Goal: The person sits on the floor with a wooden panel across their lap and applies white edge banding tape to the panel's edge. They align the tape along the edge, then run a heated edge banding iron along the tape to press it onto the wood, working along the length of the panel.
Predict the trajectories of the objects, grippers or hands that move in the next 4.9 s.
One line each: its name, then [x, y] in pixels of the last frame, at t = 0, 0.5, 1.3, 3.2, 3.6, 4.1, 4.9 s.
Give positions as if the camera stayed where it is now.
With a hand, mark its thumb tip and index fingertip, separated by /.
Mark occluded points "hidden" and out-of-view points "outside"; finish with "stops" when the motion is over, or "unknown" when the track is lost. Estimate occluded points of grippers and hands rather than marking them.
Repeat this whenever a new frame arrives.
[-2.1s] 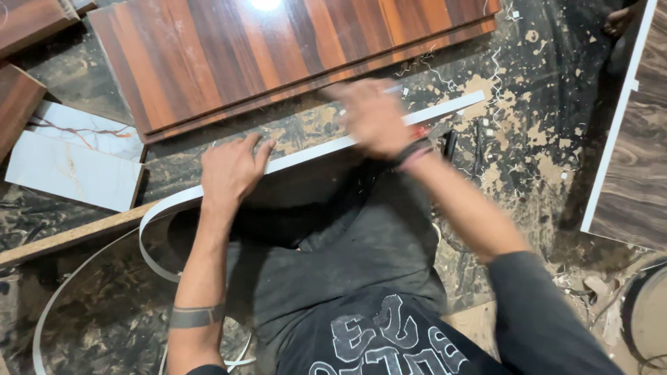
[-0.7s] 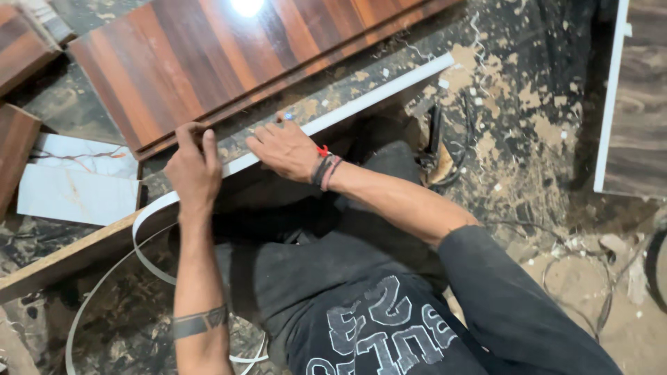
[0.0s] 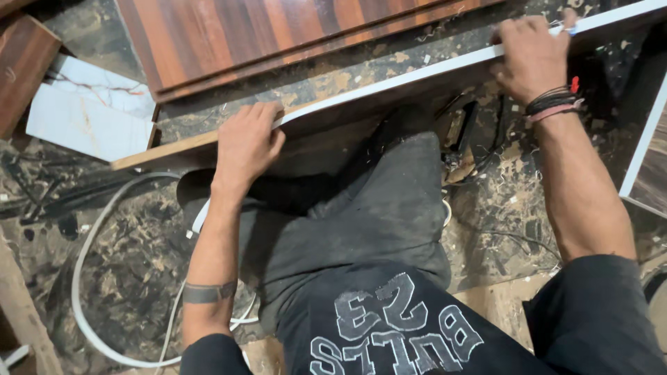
long dark wooden panel: [406, 96] [410, 85] [397, 110] [418, 96] [382, 114] [394, 105] [346, 133]
white edge banding tape: [323, 104] [272, 105] [356, 100] [326, 115] [299, 124] [385, 96] [336, 112]
metal iron with black handle: [459, 130] [459, 130] [459, 130] hidden [421, 74] [403, 85] [376, 101]
left hand: [278, 130]/[278, 110] [140, 148]/[141, 136] [327, 129]/[323, 104] [408, 93]/[403, 91] [378, 104]/[373, 103] [377, 105]/[369, 102] [330, 120]/[323, 119]
right hand: [496, 64]/[501, 48] [447, 74]/[459, 59] [442, 84]/[451, 55] unknown

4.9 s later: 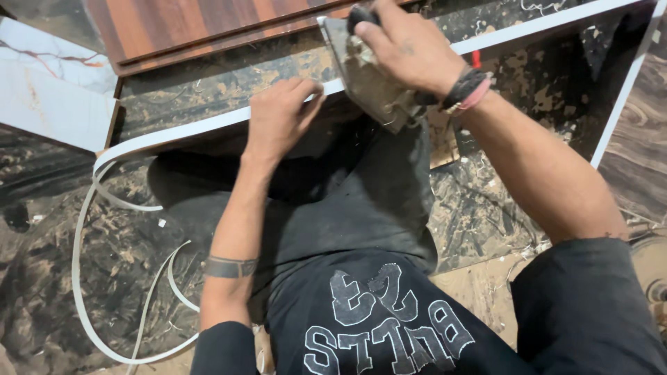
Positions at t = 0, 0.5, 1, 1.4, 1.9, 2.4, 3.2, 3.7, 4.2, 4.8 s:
long dark wooden panel: [339, 110] [364, 94] [372, 90] [344, 105] [290, 118] [370, 91] [272, 122] [379, 93] [390, 95] [245, 133]
white edge banding tape: [328, 87] [333, 85] [341, 84] [322, 91] [281, 99] [343, 83] [253, 107] [118, 139] [114, 134] hidden
metal iron with black handle: [373, 75] [435, 54] [551, 43] [394, 69] [329, 87] [545, 24] [293, 95] [156, 142] [130, 150] [261, 103]
left hand: [322, 96]/[315, 94] [298, 101]/[291, 97] [298, 101]/[291, 99] [295, 105]/[287, 101] [258, 115]/[248, 108] [256, 115]/[246, 111] [217, 124]/[206, 121] [105, 152]/[93, 147] [103, 151]/[89, 134] unknown
right hand: [363, 28]/[374, 19] [433, 5]/[431, 24] outside/[577, 5] [388, 29]/[393, 30] [313, 53]/[316, 47] outside [281, 62]/[280, 55] [109, 106]/[129, 114] [87, 106]/[106, 108] [257, 65]/[257, 55]

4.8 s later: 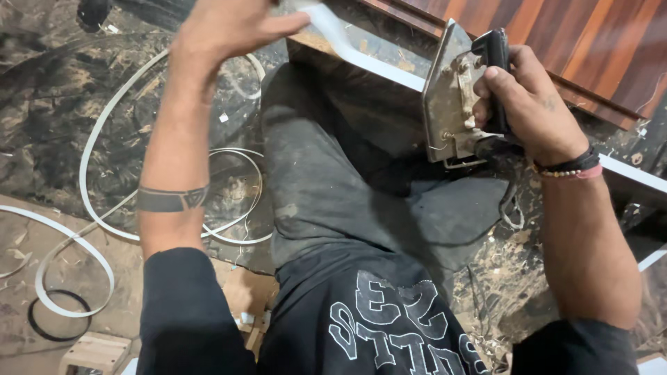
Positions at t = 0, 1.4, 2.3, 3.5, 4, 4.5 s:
long dark wooden panel: [417, 109] [417, 109] [578, 177] [527, 139] [546, 150] [514, 143]
white edge banding tape: hidden [564, 142] [576, 146] [535, 128] stops
metal iron with black handle: [467, 99] [324, 55] [343, 54] [305, 54] [423, 86] [631, 183]
right hand: [491, 70]/[489, 61] outside/[331, 14] outside/[339, 5] [288, 2]/outside [433, 53]/[430, 38] outside/[664, 167]

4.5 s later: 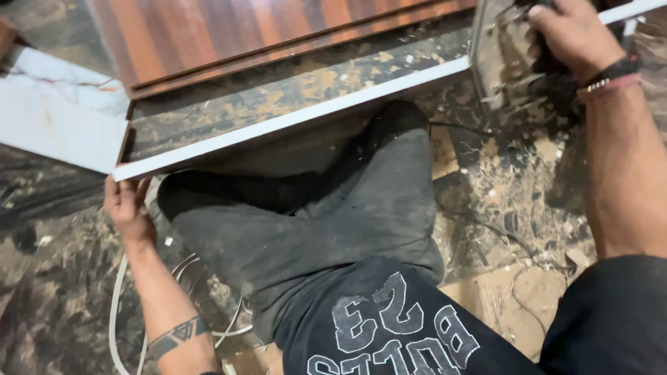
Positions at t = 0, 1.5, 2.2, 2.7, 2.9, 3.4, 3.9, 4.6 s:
long dark wooden panel: [370, 108] [333, 130] [315, 131] [380, 101] [378, 98] [360, 124] [305, 138] [349, 117]
metal iron with black handle: [511, 54] [143, 170] [346, 100] [509, 45] [475, 52] [217, 146] [137, 172] [185, 164]
left hand: [120, 172]/[122, 159] [127, 162]/[130, 145] [120, 167]/[123, 155] [117, 173]/[125, 164] [119, 172]/[124, 162] [129, 163]/[130, 147] [123, 162]/[125, 144] [115, 161]/[119, 144]
right hand: [528, 17]/[524, 22] [107, 155]/[84, 120] [340, 71]/[337, 52] [515, 2]/[523, 23] [480, 16]/[485, 25] [204, 121]/[207, 94] [104, 156]/[96, 122] [152, 147]/[162, 120]

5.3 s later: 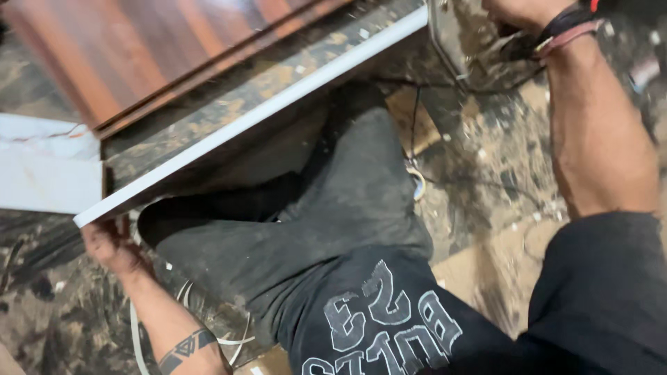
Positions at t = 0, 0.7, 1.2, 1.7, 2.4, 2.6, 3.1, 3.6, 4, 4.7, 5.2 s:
long dark wooden panel: [344, 79] [321, 98] [326, 99] [361, 71] [268, 115] [300, 98] [332, 85] [304, 109] [310, 94] [300, 109] [327, 85]
white edge banding tape: [333, 69] [333, 69] [333, 69] [348, 65] [253, 107] [290, 90] [335, 66] [291, 100] [303, 89] [299, 96] [323, 82]
metal iron with black handle: [471, 40] [429, 121] [412, 102] stops
left hand: [83, 226]/[82, 202] [100, 228]/[83, 210] [93, 221]/[92, 209] [87, 219]/[99, 207] [56, 161]/[57, 159] [86, 147]/[100, 148] [310, 58]/[275, 18] [111, 150]/[115, 152] [83, 155]/[96, 150] [380, 73]/[363, 2] [191, 167]/[151, 127]
right hand: outside/[490, 14] [426, 106]/[431, 106] unknown

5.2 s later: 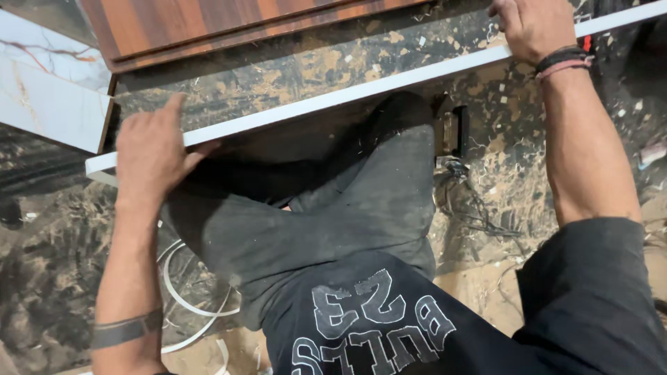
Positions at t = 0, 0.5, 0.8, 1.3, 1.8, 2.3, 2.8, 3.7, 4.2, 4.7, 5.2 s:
long dark wooden panel: [386, 96] [382, 95] [436, 85] [412, 90] [382, 97] [362, 102] [342, 110] [417, 88] [413, 87] [416, 87] [441, 77]
white edge banding tape: [375, 86] [371, 85] [421, 76] [412, 77] [363, 89] [346, 91] [322, 100] [398, 77] [386, 77] [391, 74] [423, 65]
left hand: [224, 143]/[195, 91] [207, 136]/[184, 111] [190, 120]/[161, 78] [416, 48]/[394, 19] [248, 88]/[224, 95] [108, 97]/[132, 90] [132, 106]/[134, 103] [322, 126]/[316, 67] [207, 140]/[174, 101] [170, 107]/[166, 99] [401, 49]/[384, 16]
right hand: [508, 9]/[499, 18] [168, 147]/[135, 86] [336, 105]/[322, 51] [429, 71]/[448, 17] [454, 44]/[450, 57] [242, 91]/[259, 79] [306, 54]/[316, 60] [457, 1]/[459, 26] [249, 103]/[242, 97] [389, 35]/[375, 23] [456, 3]/[455, 28]

